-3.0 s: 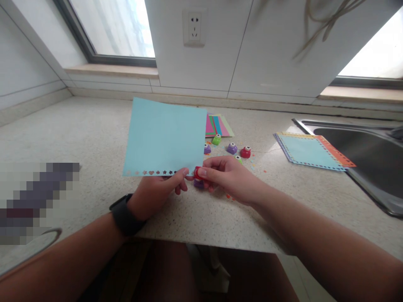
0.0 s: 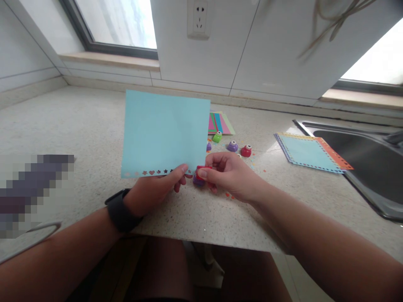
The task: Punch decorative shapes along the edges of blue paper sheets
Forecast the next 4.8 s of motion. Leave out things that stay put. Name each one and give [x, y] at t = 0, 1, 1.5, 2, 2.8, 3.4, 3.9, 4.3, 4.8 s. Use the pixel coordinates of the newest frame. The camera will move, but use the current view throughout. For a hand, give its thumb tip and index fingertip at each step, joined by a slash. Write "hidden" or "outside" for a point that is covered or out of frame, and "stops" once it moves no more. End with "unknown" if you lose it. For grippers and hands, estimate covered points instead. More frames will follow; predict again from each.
light blue paper sheet with punched edge: [166, 135] [179, 140] [186, 140] [196, 146] [205, 131] [207, 128] [204, 138] [202, 141] [203, 141]
red craft punch: [201, 174] [216, 171] [218, 191] [210, 194] stops
left hand: [188, 166]/[181, 185] [184, 170]/[179, 190] [185, 173]/[182, 182] [180, 170]/[179, 175] [185, 166]/[185, 176] [186, 163]/[183, 175] [174, 152]/[175, 162] [171, 149]/[171, 163] [173, 151]/[174, 165]
right hand: [195, 177]/[207, 178] [213, 169]/[215, 170] [221, 205]/[217, 196] [212, 195]/[214, 200] [230, 142]/[227, 150] [231, 142]/[228, 148] [231, 146]/[229, 155] stops

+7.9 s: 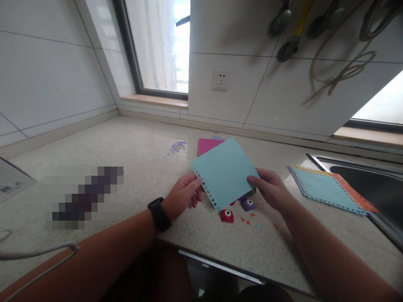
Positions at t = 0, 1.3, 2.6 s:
light blue paper sheet with punched edge: [225, 172] [193, 157] [186, 153]
left hand: [202, 179]/[202, 188] [204, 179]/[199, 197] [200, 171]/[195, 177]
right hand: [248, 178]/[246, 181] [260, 173]/[260, 178] [223, 179]/[218, 169]

